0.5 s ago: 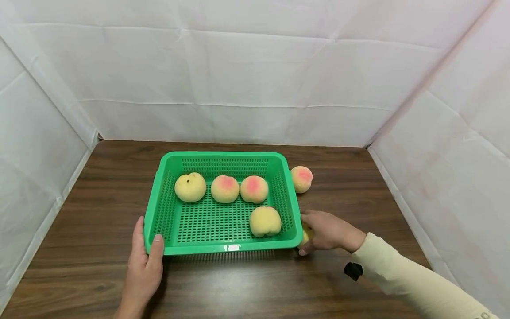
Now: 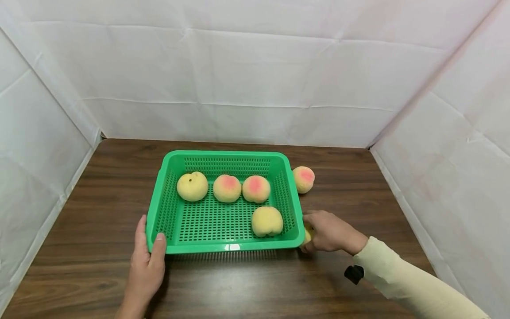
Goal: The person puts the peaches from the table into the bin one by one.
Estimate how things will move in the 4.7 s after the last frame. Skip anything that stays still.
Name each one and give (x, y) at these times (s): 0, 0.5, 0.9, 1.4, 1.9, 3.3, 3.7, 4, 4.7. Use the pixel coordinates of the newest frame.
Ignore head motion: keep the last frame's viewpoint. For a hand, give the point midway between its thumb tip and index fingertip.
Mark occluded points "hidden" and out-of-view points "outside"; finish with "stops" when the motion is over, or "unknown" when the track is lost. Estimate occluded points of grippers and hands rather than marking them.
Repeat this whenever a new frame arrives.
yellow peach with dark stem: (310, 232) (311, 232) (314, 230) (316, 227) (321, 222) (313, 211) (302, 205) (291, 204) (262, 201)
right hand: (302, 238) (303, 236) (305, 234) (307, 228) (313, 223) (307, 212) (300, 208) (290, 208) (261, 206)

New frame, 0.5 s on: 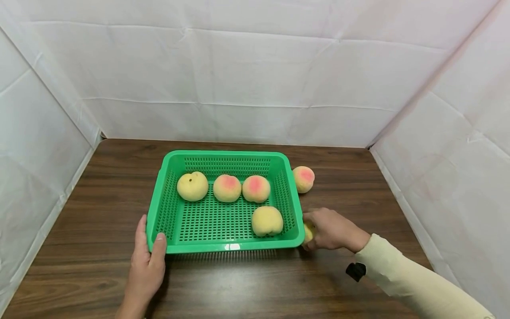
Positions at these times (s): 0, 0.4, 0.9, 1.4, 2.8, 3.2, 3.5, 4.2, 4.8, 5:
yellow peach with dark stem: (311, 231) (314, 230) (316, 226) (321, 222) (313, 211) (303, 205) (291, 203) (262, 201) (247, 203) (244, 204)
right hand: (303, 235) (305, 234) (307, 227) (313, 223) (307, 212) (300, 208) (290, 207) (261, 206) (243, 204) (240, 207)

